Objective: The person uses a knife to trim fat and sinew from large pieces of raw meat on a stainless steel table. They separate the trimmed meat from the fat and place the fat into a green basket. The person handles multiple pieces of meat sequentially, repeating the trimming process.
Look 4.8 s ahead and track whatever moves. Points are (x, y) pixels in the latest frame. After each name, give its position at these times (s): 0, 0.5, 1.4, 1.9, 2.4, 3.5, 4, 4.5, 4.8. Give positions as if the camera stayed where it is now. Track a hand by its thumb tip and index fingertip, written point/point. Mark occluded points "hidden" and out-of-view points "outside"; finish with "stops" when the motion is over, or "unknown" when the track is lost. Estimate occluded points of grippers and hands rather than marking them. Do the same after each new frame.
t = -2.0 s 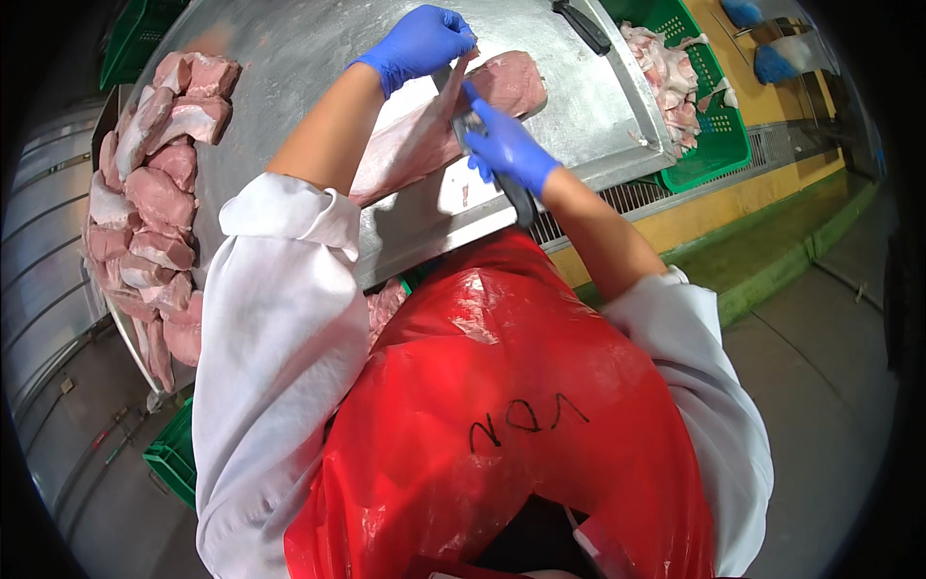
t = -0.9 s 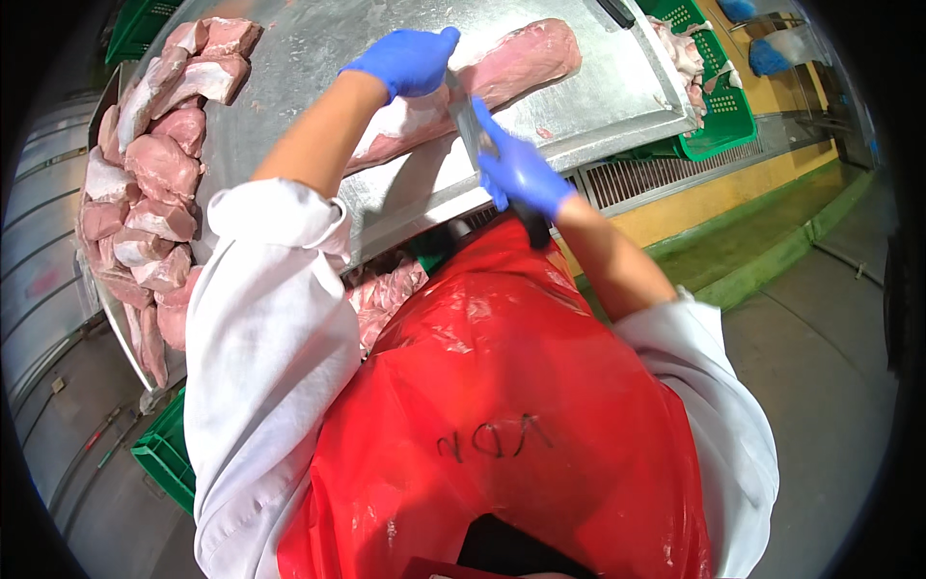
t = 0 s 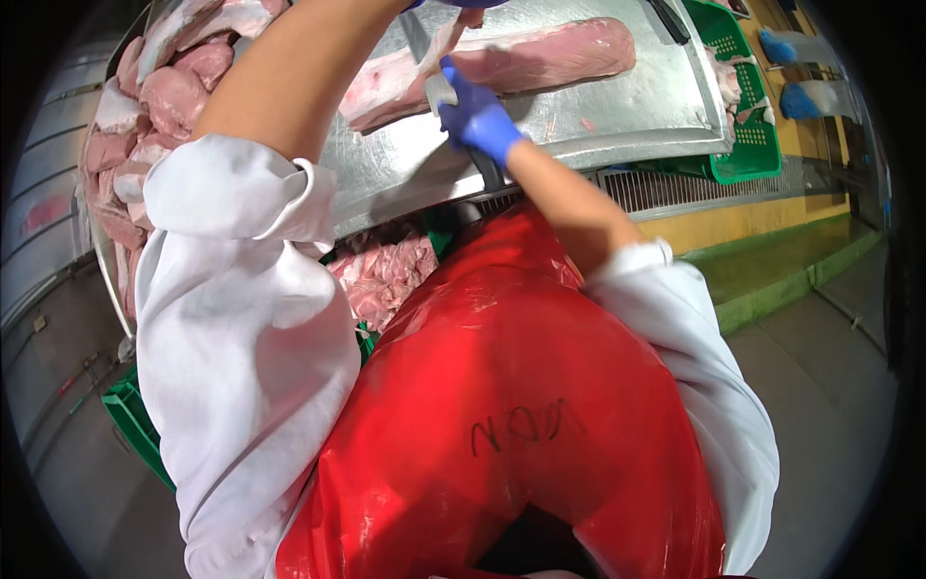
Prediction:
black-handled knife: (446, 104) (400, 143) (456, 174) (586, 19) (592, 25) (653, 49) (587, 86) (536, 46) (539, 78)
long pork loin: (492, 67) (492, 67) (492, 67) (476, 87) (517, 86) (511, 86) (488, 95) (476, 93) (469, 96)
strip of fat and sinew: (449, 36) (359, 50) hidden hidden hidden hidden hidden hidden hidden
right hand: (444, 107)/(447, 57) (409, 155)/(402, 99) (394, 139)/(366, 86) (581, 40)/(602, 3) (589, 45)/(607, 10) (656, 64)/(663, 19) (588, 84)/(565, 43) (551, 56)/(531, 17) (544, 79)/(524, 38)

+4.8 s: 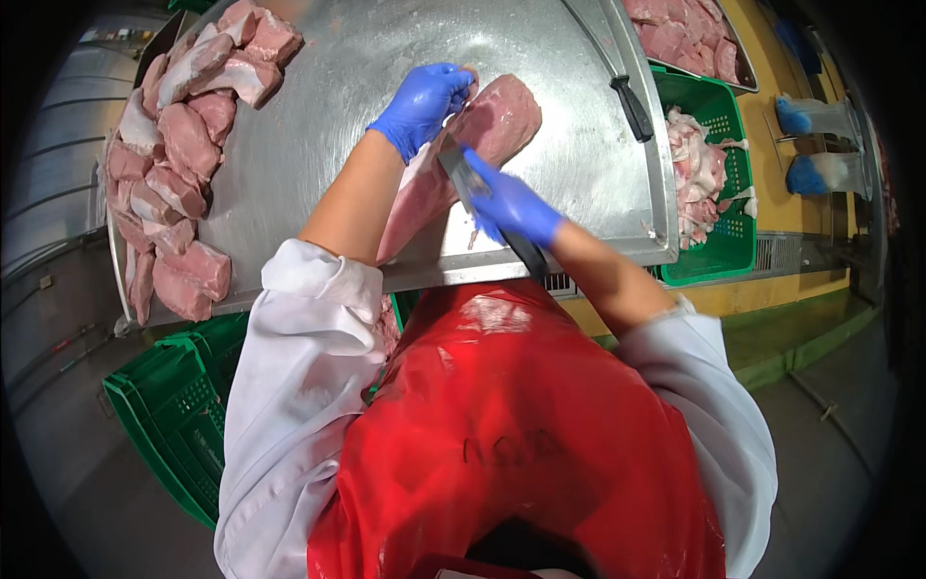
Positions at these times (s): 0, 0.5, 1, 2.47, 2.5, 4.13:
black-handled knife: (470, 188) (439, 205) (434, 247) (389, 272) (376, 252) (374, 150)
long pork loin: (441, 171) (441, 171) (441, 171) (441, 171) (441, 171) (380, 194)
strip of fat and sinew: (463, 101) (398, 121) (342, 162) (273, 246) (271, 247) hidden
left hand: (470, 76)/(478, 82) (391, 57)/(404, 62) (298, 75)/(301, 83) (189, 143)/(189, 146) (191, 148)/(189, 151) unknown
right hand: (471, 192)/(467, 143) (447, 225)/(436, 173) (452, 272)/(434, 223) (392, 276)/(375, 227) (388, 271)/(372, 223) (367, 168)/(369, 123)

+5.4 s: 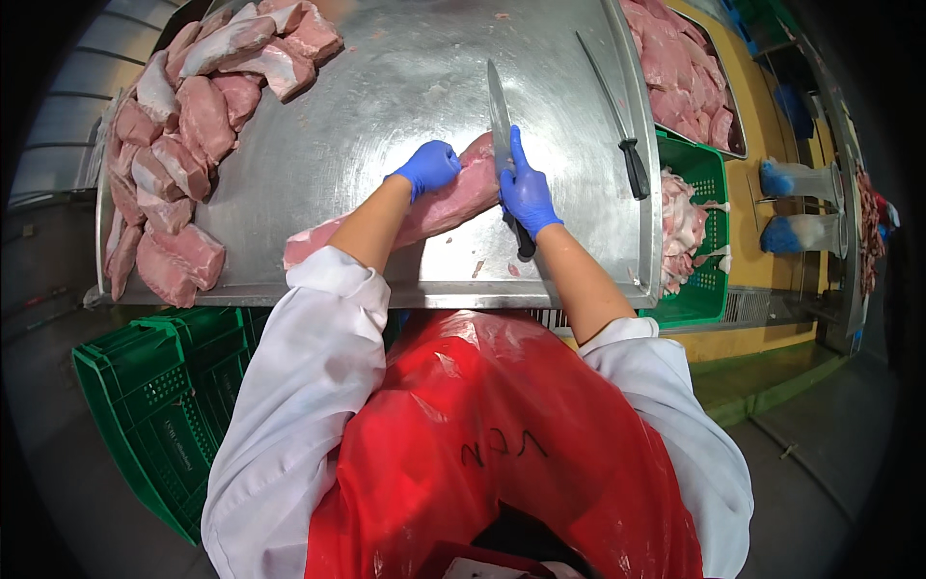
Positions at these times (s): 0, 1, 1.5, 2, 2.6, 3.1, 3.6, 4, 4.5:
black-handled knife: (503, 152) (462, 195) (458, 168) (501, 134) (470, 155) (471, 221) (499, 290) (423, 178) (392, 228)
long pork loin: (427, 210) (404, 223) (392, 218) (429, 216) (426, 214) (410, 213) (410, 213) (403, 210) (386, 209)
strip of fat and sinew: hidden hidden hidden hidden (457, 159) (432, 160) (360, 174) (380, 183) (358, 207)
small meat trimming: hidden (452, 168) (391, 185) hidden hidden hidden hidden hidden hidden
left hand: (456, 164)/(451, 169) (441, 164)/(438, 167) (335, 224)/(330, 222) (441, 156)/(438, 151) (445, 157)/(442, 153) (419, 144)/(422, 139) (335, 165)/(334, 155) (375, 189)/(372, 176) (357, 185)/(360, 172)
right hand: (504, 170)/(518, 126) (461, 214)/(462, 177) (467, 192)/(471, 146) (502, 145)/(504, 102) (472, 176)/(468, 139) (472, 208)/(463, 166) (514, 302)/(491, 252) (420, 188)/(429, 147) (400, 232)/(383, 196)

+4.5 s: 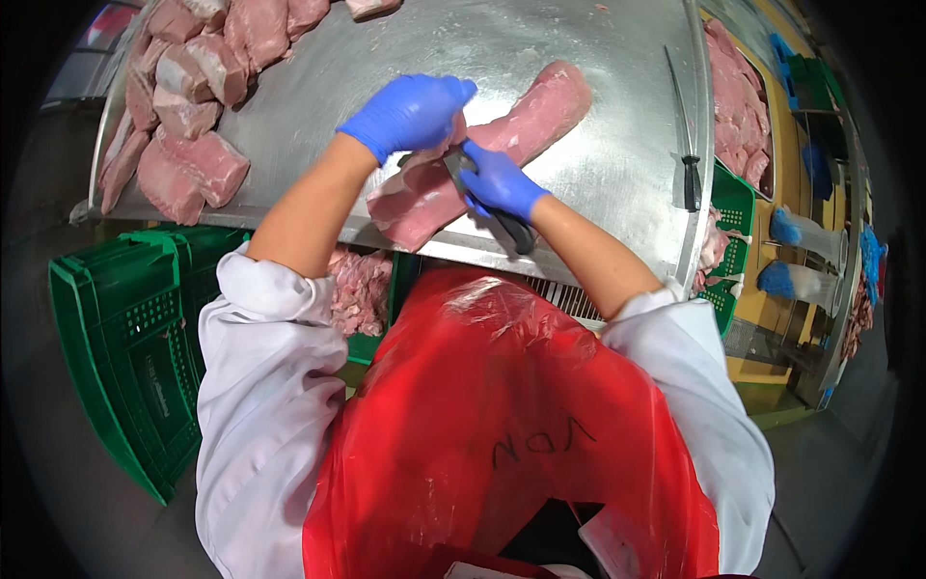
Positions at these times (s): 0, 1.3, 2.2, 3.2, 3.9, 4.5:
black-handled knife: (463, 174) (454, 139) (396, 134) (552, 150) (495, 133) (588, 271)
long pork loin: (477, 156) (477, 156) (467, 159) (489, 158) (474, 152) (486, 115)
strip of fat and sinew: (441, 142) (283, 223) hidden hidden hidden hidden
left hand: (447, 118)/(455, 105) (219, 295)/(212, 290) (419, 174)/(412, 153) (437, 85)/(440, 76) (443, 186)/(437, 143) (502, 43)/(515, 49)
right hand: (473, 180)/(459, 139) (446, 145)/(435, 113) (425, 132)/(386, 127) (557, 180)/(573, 137) (512, 160)/(516, 115) (581, 304)/(606, 263)

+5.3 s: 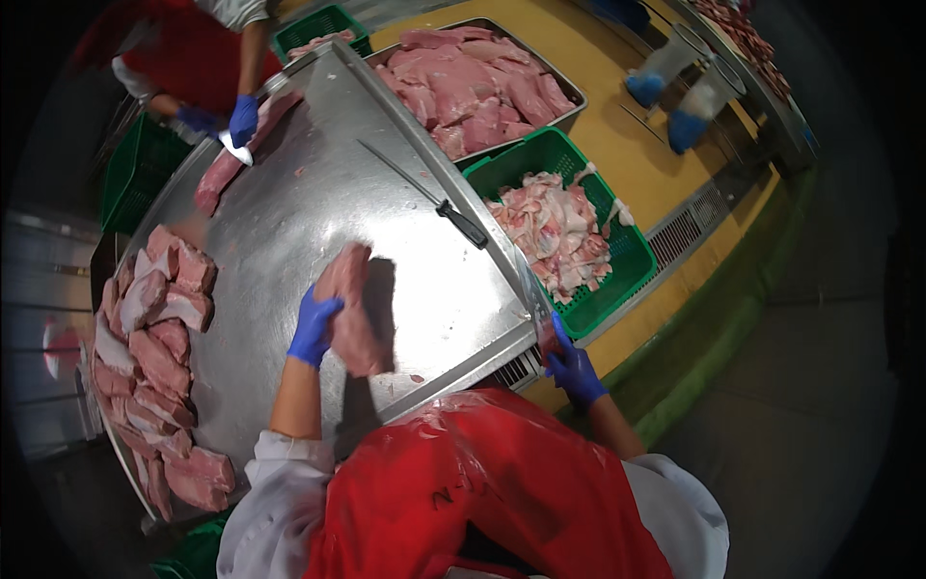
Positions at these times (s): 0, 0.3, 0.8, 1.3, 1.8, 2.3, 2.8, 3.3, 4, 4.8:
black-handled knife: (546, 321) (495, 288) (432, 328) (385, 352) (383, 356) (379, 321) (318, 248) (334, 295) (356, 351) (482, 370)
cut half of pork loin: (352, 307) (355, 108) hidden hidden hidden hidden hidden hidden hidden hidden
fat-covered pork loin: (207, 469) (207, 469) (192, 463) (198, 456) (201, 474) (290, 380) (302, 326) (300, 318) (296, 354) (289, 336)
left hand: (342, 295)/(341, 260) (400, 79)/(403, 75) (208, 436)/(205, 460) (214, 445)/(220, 441) (261, 467)/(246, 465) (288, 343)/(252, 331) (306, 288)/(280, 260) (300, 278)/(272, 256) (324, 328)/(307, 302) (275, 320)/(282, 305)
right hand: (548, 356)/(557, 315) (515, 323)/(510, 293) (454, 355)/(440, 316) (404, 375)/(387, 337) (404, 372)/(381, 336) (390, 332)/(375, 293) (324, 261)/(317, 227) (331, 301)/(322, 265) (356, 357)/(348, 318) (486, 396)/(489, 343)

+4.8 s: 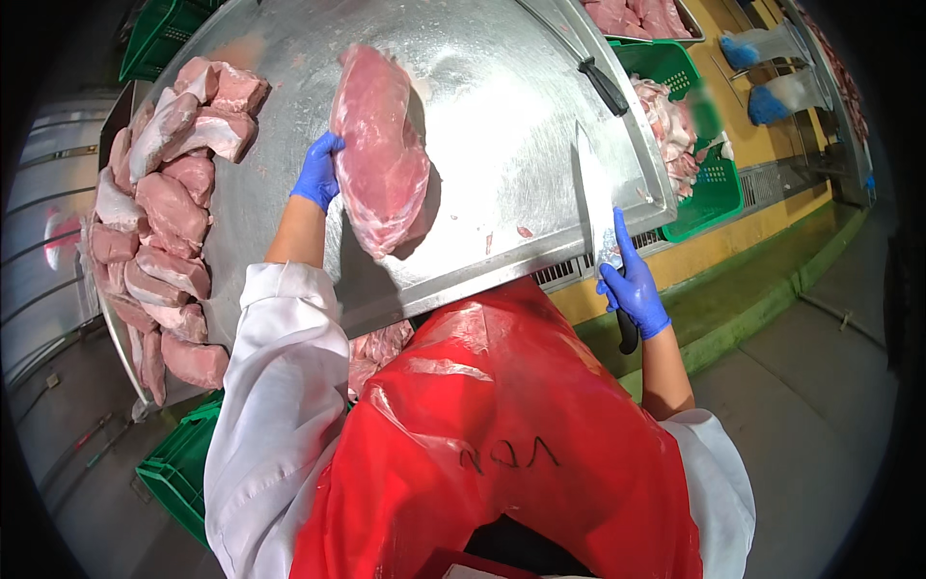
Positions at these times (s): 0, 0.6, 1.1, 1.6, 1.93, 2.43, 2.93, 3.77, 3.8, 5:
black-handled knife: (605, 239) (542, 136) (402, 183) (383, 274) (457, 217) (320, 126) (356, 96) (380, 153) (392, 160) (436, 224)
fat-covered pork loin: (379, 152) (370, 163) (366, 185) (343, 201) (343, 201) (340, 218) (331, 216) stops
long strip of fatty meat: (420, 152) (420, 152) (352, 265) (304, 333) (290, 405) (334, 422) hidden hidden hidden hidden
left hand: (346, 143)/(355, 129) (429, 183)/(418, 169) (320, 228)/(327, 219) (271, 364)/(268, 341) (288, 439)/(286, 432) (329, 435)/(326, 428) (366, 273)/(348, 249) (393, 271)/(383, 253) (382, 274)/(372, 258) (398, 198)/(404, 207)
right hand: (603, 269)/(618, 212) (551, 157)/(548, 105) (407, 191)/(388, 152) (412, 276)/(367, 261) (493, 218)/(432, 200) (330, 133)/(290, 121) (376, 103)/(338, 80) (392, 158)/(357, 133) (405, 165)/(368, 139) (460, 226)/(415, 197)

